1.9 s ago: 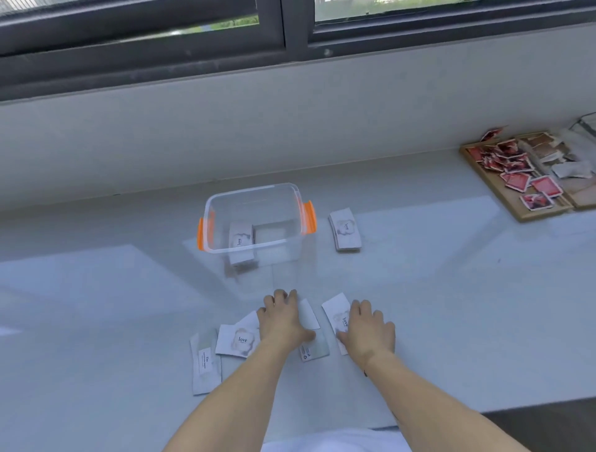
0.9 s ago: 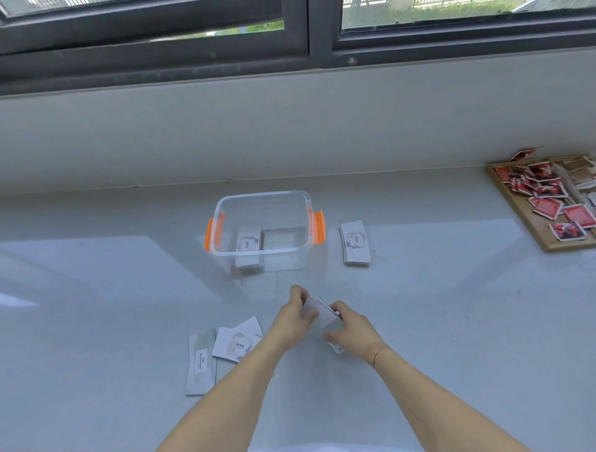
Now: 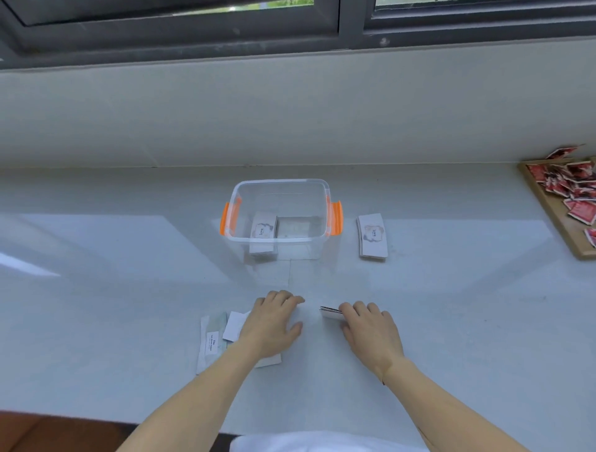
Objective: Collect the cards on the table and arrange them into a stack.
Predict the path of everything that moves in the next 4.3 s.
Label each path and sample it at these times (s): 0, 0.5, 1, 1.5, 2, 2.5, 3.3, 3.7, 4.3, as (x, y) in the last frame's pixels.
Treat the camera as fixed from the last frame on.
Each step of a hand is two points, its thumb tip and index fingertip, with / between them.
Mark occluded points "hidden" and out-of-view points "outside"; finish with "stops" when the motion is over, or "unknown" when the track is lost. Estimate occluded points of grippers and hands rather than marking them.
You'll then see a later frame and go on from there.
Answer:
stack of white cards: (339, 313) (336, 315) (336, 316) (337, 314) (337, 315) (334, 314) (325, 318) (325, 318) (325, 313)
white card with love emblem: (238, 328) (255, 334) (260, 338) (321, 303) hidden hidden hidden hidden hidden
white card with love emblem: (267, 355) (267, 355) (267, 355) (267, 355) (267, 355) (267, 355) (267, 355) (275, 332) (324, 304)
left hand: (295, 322)/(298, 298) (248, 341)/(252, 318) (245, 324)/(253, 321) (300, 293)/(314, 294) (333, 325)/(350, 312) (327, 317)/(331, 310) (255, 338)/(279, 323) (262, 328)/(270, 318) (311, 303)/(328, 298)
right hand: (348, 323)/(347, 317) (347, 322)/(346, 315) (349, 334)/(349, 325) (341, 333)/(343, 290) (343, 338)/(345, 293) (343, 316)/(338, 306) (334, 322)/(330, 299) (333, 323)/(328, 297) (332, 330)/(329, 283)

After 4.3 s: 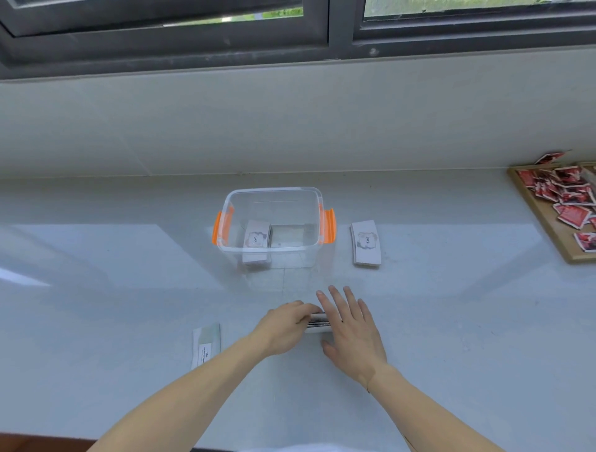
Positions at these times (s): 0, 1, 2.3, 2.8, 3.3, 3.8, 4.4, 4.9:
stack of white cards: (319, 322) (318, 328) (319, 329) (319, 330) (320, 327) (328, 326) (333, 329) (326, 331)
pale green card with white label: (206, 349) (206, 349) (228, 341) (293, 324) hidden hidden hidden hidden
left hand: (305, 312)/(322, 307) (310, 342)/(322, 321) (223, 329)/(225, 325) (277, 316)/(287, 310) (316, 334)/(329, 318) (322, 333)/(328, 322) (317, 334)/(319, 323) (307, 336)/(306, 327)
right hand: (326, 339)/(322, 292) (324, 334)/(319, 298) (324, 330)/(319, 296) (322, 335)/(323, 292) (323, 340)/(322, 294) (335, 337)/(327, 293) (341, 333)/(345, 323) (338, 337)/(343, 329)

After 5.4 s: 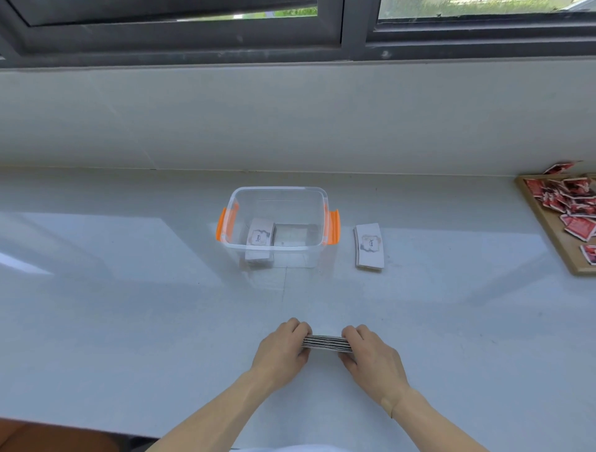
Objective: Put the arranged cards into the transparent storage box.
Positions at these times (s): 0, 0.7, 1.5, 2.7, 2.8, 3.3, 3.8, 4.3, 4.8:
stack of white cards: (328, 344) (323, 339) (368, 277) (369, 242) (369, 245) (357, 291) (324, 355) (307, 361) (301, 341)
left hand: (307, 342)/(307, 334) (306, 340)/(306, 331) (357, 279)/(358, 268) (359, 248)/(364, 250) (358, 251)/(364, 251) (353, 309)/(348, 310) (315, 371)/(318, 334) (298, 367)/(300, 347) (293, 351)/(294, 331)
right hand: (343, 350)/(347, 341) (339, 343)/(334, 332) (373, 276)/(379, 267) (365, 247)/(378, 249) (364, 251)/(371, 253) (358, 306)/(364, 283) (346, 366)/(328, 342) (323, 376)/(317, 357) (317, 359)/(313, 338)

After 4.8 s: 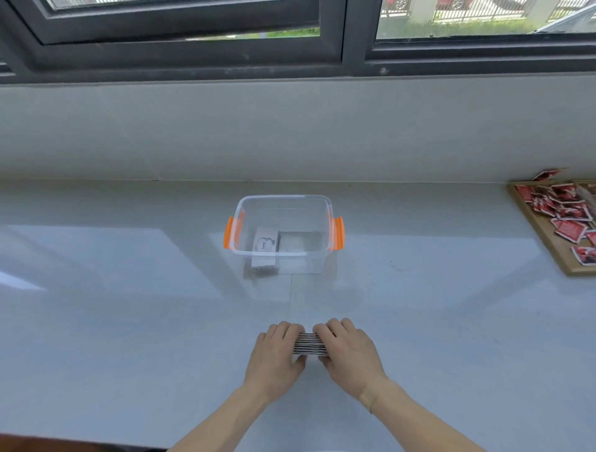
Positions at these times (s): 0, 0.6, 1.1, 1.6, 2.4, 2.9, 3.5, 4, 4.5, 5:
stack of white cards: (310, 345) (311, 347) (316, 346) (320, 345) (336, 346) (333, 346) (322, 345) (323, 340) (326, 345) (327, 346)
left hand: (302, 355)/(303, 336) (285, 353)/(272, 315) (293, 327)/(294, 313) (317, 330)/(317, 314) (319, 360)/(315, 325) (316, 358)/(312, 324) (317, 360)/(315, 330) (314, 349)/(319, 325) (326, 358)/(319, 313) (332, 363)/(318, 312)
right hand: (327, 363)/(322, 342) (328, 371)/(326, 348) (330, 370)/(329, 348) (329, 364)/(331, 347) (359, 383)/(374, 328) (342, 370)/(357, 323) (329, 350)/(325, 332) (323, 359)/(323, 335) stops

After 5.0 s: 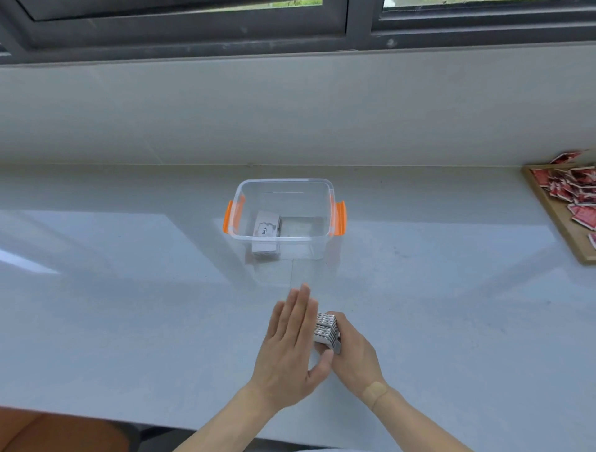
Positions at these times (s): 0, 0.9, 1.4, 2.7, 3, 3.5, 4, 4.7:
stack of white cards: (326, 332) (309, 324) (271, 294) (301, 225) (305, 231) (312, 231) stops
left hand: (329, 349)/(316, 298) (298, 329)/(293, 304) (261, 295)/(270, 286) (299, 224)/(298, 226) (302, 226)/(302, 229) (302, 229)/(302, 236) (310, 222)/(311, 224) (303, 225)/(289, 223)
right hand: (318, 342)/(322, 323) (309, 325)/(314, 310) (271, 288)/(276, 278) (295, 210)/(311, 178) (297, 210)/(312, 178) (298, 210)/(314, 177) (300, 208)/(317, 177) (302, 206)/(318, 176)

